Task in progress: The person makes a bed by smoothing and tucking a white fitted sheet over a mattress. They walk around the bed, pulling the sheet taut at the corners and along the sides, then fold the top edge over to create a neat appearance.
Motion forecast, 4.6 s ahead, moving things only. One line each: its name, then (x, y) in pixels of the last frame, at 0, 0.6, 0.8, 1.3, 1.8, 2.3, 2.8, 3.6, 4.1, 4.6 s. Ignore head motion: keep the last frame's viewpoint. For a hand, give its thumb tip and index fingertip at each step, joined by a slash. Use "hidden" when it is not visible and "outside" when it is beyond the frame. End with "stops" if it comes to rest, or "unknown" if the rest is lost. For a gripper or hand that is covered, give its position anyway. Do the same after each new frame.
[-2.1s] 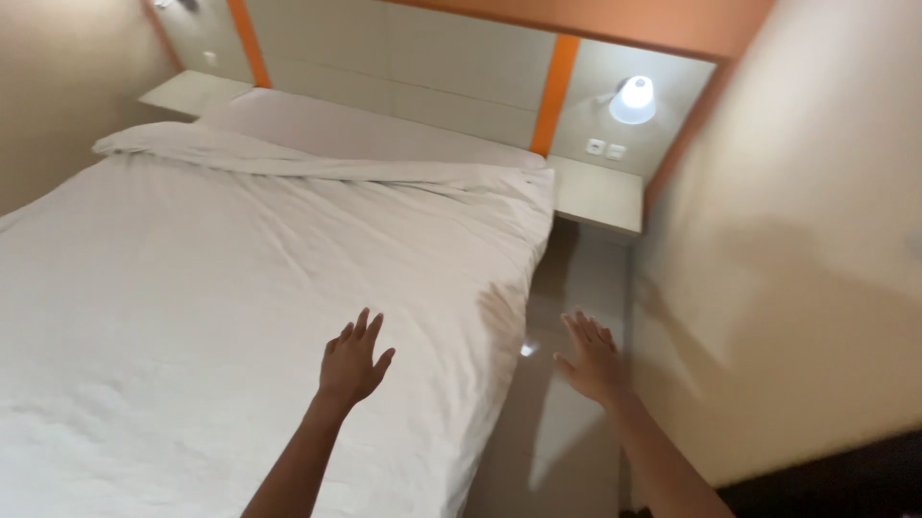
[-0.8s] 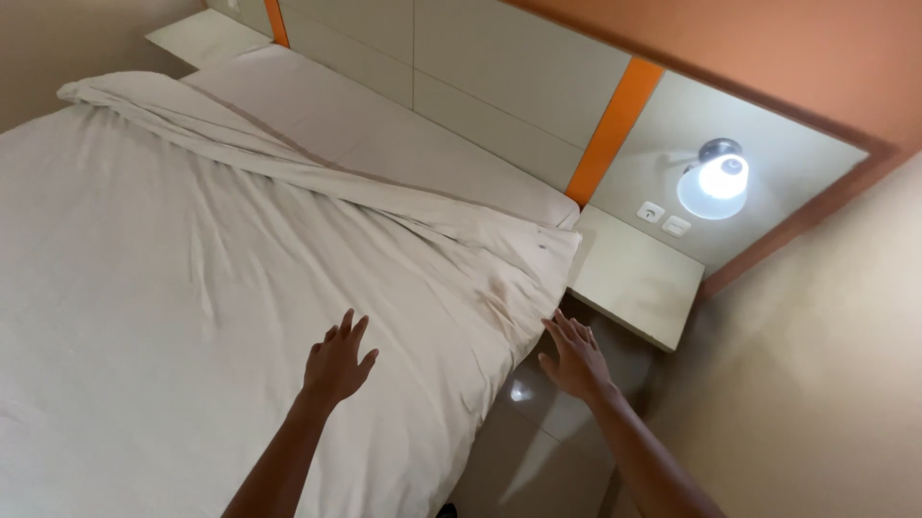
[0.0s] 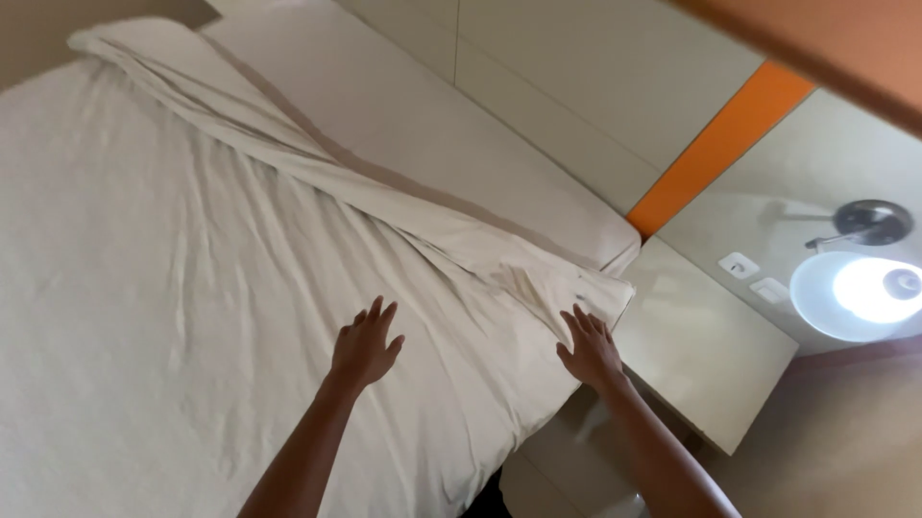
white striped duvet: (230, 273) (230, 273) (230, 273) (326, 325) (339, 313) (324, 303) (268, 323) (240, 338) stops
left hand: (400, 338)/(390, 302) (482, 314)/(478, 289) (494, 307)/(489, 285) (498, 300)/(498, 279) (499, 301)/(499, 280) (487, 299)/(494, 268) (417, 354)/(428, 339) (363, 363)/(351, 338) (342, 320)/(321, 304) (331, 302)/(310, 289)
right hand: (559, 346)/(564, 311) (553, 298)/(564, 269) (542, 302)/(555, 267) (532, 320)/(543, 284) (546, 296)/(542, 282) (526, 309)/(521, 303) (459, 374)/(455, 370) (465, 327)/(460, 310) (466, 254)/(458, 237) (450, 218)/(435, 196)

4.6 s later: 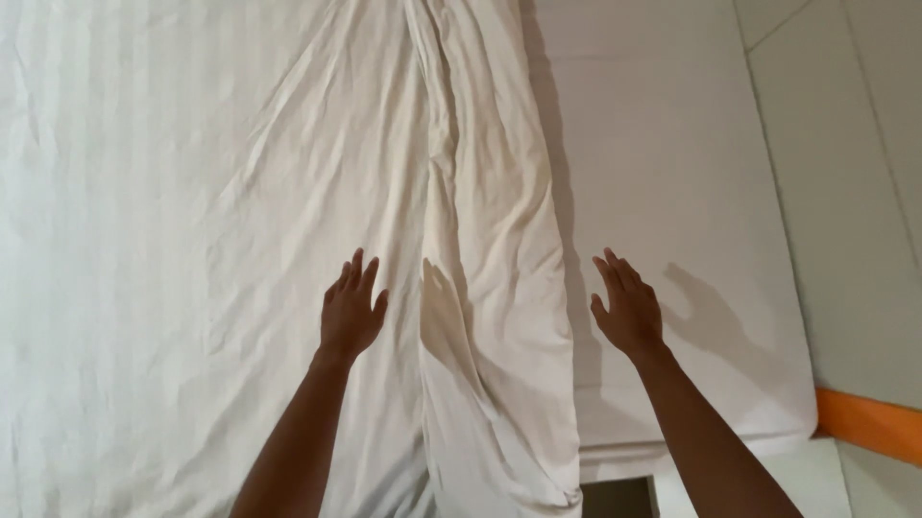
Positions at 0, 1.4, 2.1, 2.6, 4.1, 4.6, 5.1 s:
white striped duvet: (288, 237) (337, 201) (336, 204) (325, 203) (313, 220) (297, 247) (296, 255)
left hand: (382, 293)/(371, 260) (431, 199)/(430, 172) (422, 191)/(422, 167) (409, 163)/(417, 134) (388, 242)/(425, 211) (381, 274)/(395, 234) (387, 309)/(421, 280)
right hand: (595, 299)/(599, 259) (538, 200)/(519, 183) (532, 196)/(514, 180) (524, 171)/(507, 149) (537, 210)/(505, 191) (531, 244)/(503, 215) (530, 281)/(501, 271)

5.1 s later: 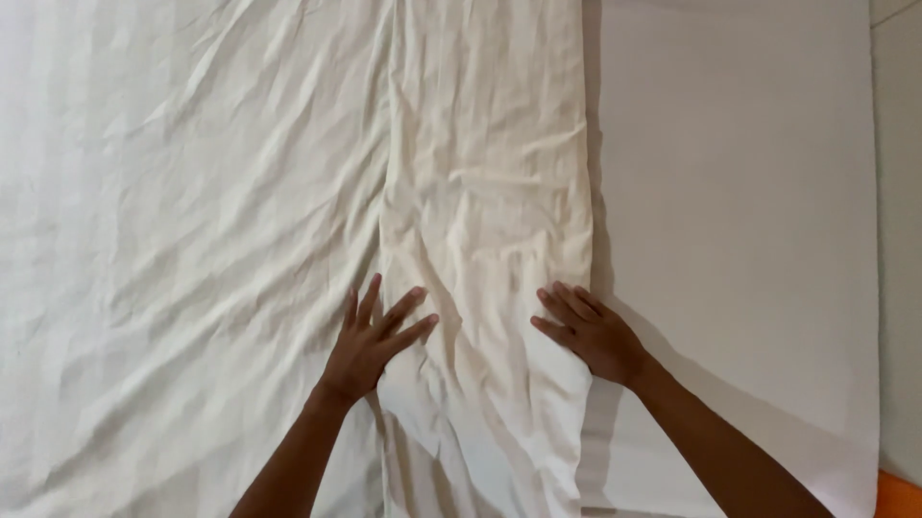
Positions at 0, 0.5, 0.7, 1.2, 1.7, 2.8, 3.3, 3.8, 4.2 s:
white striped duvet: (303, 245) (306, 289) (307, 309) (299, 323) (299, 330) (302, 341) (311, 365) (319, 392) (314, 383)
left hand: (388, 336)/(433, 312) (390, 372)/(417, 334) (383, 397)/(415, 352) (369, 426)/(403, 396) (390, 435)/(410, 392) (468, 466)/(471, 426) (462, 464)/(470, 426) (457, 464)/(465, 427) (456, 464)/(463, 427)
right hand: (566, 333)/(534, 314) (599, 368)/(570, 338) (594, 376)/(564, 345) (579, 393)/(547, 375) (606, 373)/(594, 334) (504, 437)/(524, 393) (503, 467)/(527, 418) outside/(538, 475) (508, 510)/(537, 470)

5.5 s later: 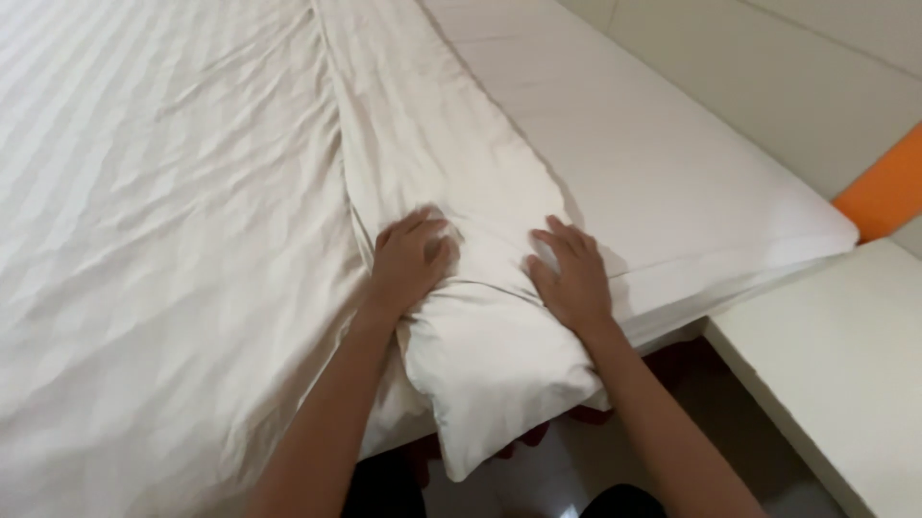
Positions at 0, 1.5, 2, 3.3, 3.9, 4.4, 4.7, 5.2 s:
white striped duvet: (259, 209) (293, 182) (270, 185) (233, 189) (246, 181) (270, 170) (280, 171) (264, 169)
left hand: (447, 246)/(443, 224) (521, 480)/(527, 417) (364, 322)/(377, 270) (354, 358)/(423, 309) (348, 324)/(396, 297) (552, 286)/(547, 239) (544, 303)/(540, 253) (531, 295)/(528, 248)
right hand: (532, 260)/(537, 234) (604, 416)/(604, 365) (603, 334)/(588, 276) (556, 320)/(534, 269) (597, 305)/(584, 259) (596, 265)/(584, 219) (581, 253)/(555, 212) (568, 263)/(547, 225)

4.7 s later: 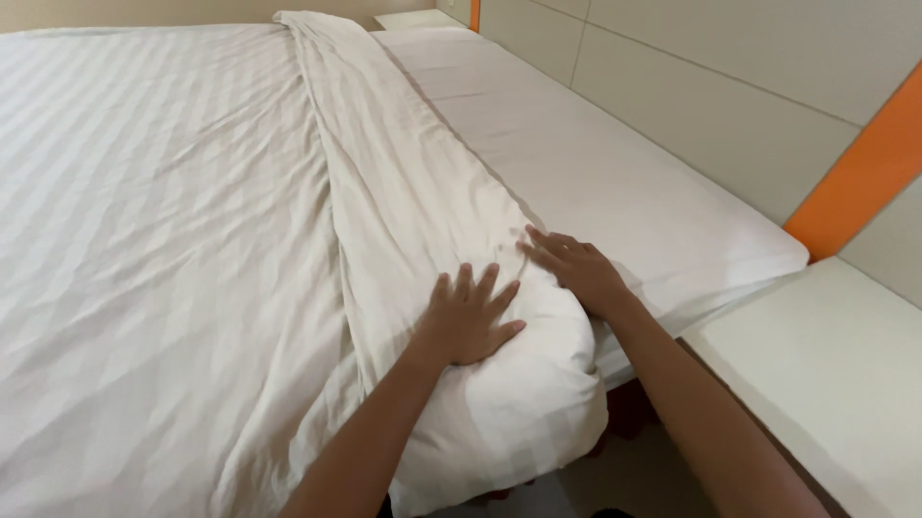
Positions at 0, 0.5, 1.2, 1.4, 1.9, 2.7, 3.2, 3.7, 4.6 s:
white striped duvet: (267, 223) (252, 222) (247, 225) (249, 214) (238, 181) (280, 255) (284, 263) (278, 250) (279, 214)
left hand: (519, 329)/(513, 284) (506, 322)/(501, 280) (437, 296)/(429, 262) (433, 294)/(425, 258) (432, 278)/(424, 245) (462, 293)/(452, 262) (466, 297)/(454, 269) (464, 283)/(454, 252) (346, 234)/(334, 210)
right hand: (550, 281)/(523, 244) (539, 291)/(516, 257) (514, 251)/(511, 215) (472, 273)/(472, 234) (456, 249)/(465, 210) (485, 263)/(484, 221) (488, 269)/(487, 226) (490, 268)/(490, 228) (493, 174)/(470, 143)

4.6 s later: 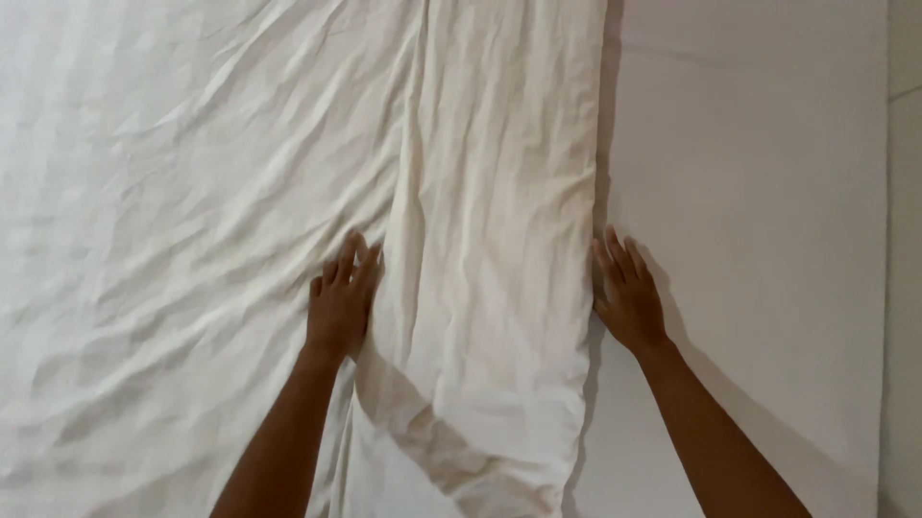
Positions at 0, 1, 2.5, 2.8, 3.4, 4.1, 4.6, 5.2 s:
white striped duvet: (303, 245) (317, 227) (270, 342) (262, 342) (289, 335) (292, 358) (280, 387) (282, 396)
left hand: (373, 284)/(375, 246) (367, 244)/(391, 209) (351, 410)/(379, 380) (330, 389)/(344, 360) (421, 382)/(420, 341) (424, 392)/(424, 347) (336, 474)/(349, 434) (336, 501)/(381, 491)
right hand: (595, 290)/(597, 243) (568, 258)/(545, 215) (569, 424)/(536, 400) (604, 397)/(565, 354) (506, 374)/(523, 329) (523, 403)/(537, 352) (586, 506)/(588, 457) (594, 514)/(549, 486)

